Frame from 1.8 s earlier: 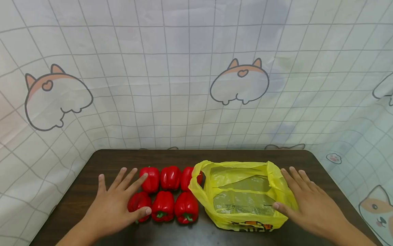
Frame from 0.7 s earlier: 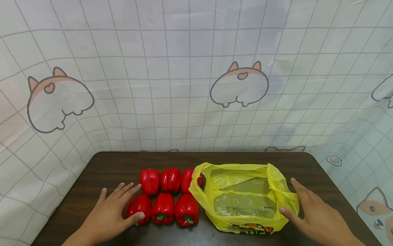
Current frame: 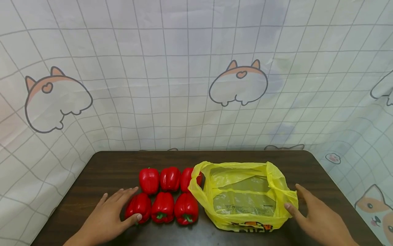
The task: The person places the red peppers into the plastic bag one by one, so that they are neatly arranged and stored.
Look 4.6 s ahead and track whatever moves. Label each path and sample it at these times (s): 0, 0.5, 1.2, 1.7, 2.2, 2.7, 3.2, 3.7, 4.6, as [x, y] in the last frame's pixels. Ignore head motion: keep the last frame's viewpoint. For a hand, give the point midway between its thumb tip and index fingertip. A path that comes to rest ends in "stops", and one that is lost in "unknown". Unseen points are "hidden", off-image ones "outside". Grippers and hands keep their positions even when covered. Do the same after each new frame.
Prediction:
red bell pepper: [139, 207] [139, 207] [139, 208] [138, 208] [138, 208] [138, 204] [142, 200] [150, 201] [172, 199]
left hand: [143, 198] [143, 198] [141, 200] [139, 201] [139, 202] [138, 198] [143, 195] [151, 197] [173, 194]
right hand: [286, 191] [290, 193] [290, 193] [291, 194] [291, 194] [290, 194] [290, 193] [291, 194] [292, 196]

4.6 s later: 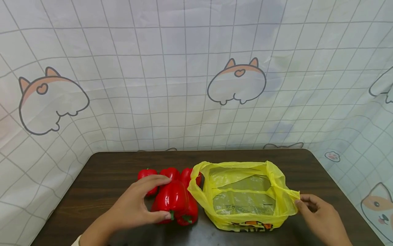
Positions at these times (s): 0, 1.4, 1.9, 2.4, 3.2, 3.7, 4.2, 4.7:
red bell pepper: [171, 200] [199, 194] [208, 194] [215, 194] [222, 194] [224, 195] [226, 198] [227, 200]
left hand: [172, 194] [197, 191] [206, 190] [213, 189] [221, 190] [223, 191] [225, 194] [225, 196]

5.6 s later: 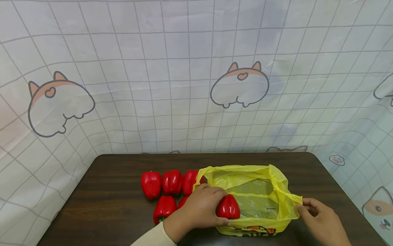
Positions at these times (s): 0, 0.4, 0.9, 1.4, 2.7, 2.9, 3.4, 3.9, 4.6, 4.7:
left hand: [227, 205] [228, 203] [219, 203] [202, 201] [155, 185] [153, 184] stops

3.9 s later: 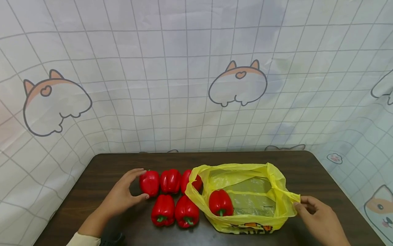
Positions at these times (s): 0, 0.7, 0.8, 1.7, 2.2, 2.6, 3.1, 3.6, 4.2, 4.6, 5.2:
red bell pepper: [149, 183] [150, 184] [150, 183] [149, 181] [150, 176] [158, 176] [167, 174] [176, 174] [188, 173] [196, 172] [209, 175]
left hand: [149, 181] [150, 183] [150, 183] [148, 180] [149, 176] [155, 176] [164, 173] [174, 173] [185, 172] [191, 172] [204, 175]

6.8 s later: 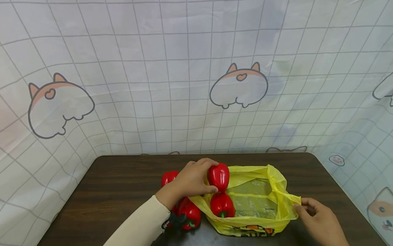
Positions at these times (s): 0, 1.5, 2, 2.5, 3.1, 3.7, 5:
left hand: [216, 174] [214, 175] [206, 174] [193, 180] [180, 188] [169, 197] [165, 205]

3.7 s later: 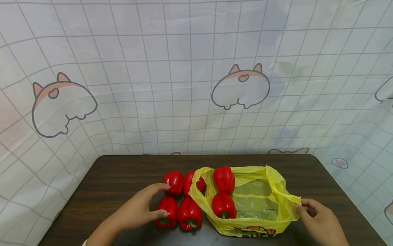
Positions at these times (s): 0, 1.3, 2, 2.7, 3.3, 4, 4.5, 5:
red bell pepper: [166, 212] [166, 213] [165, 211] [174, 205] [188, 202] [205, 200] [217, 200] [224, 199]
left hand: [170, 197] [166, 206] [164, 204] [172, 201] [185, 199] [200, 198] [212, 197] [219, 196]

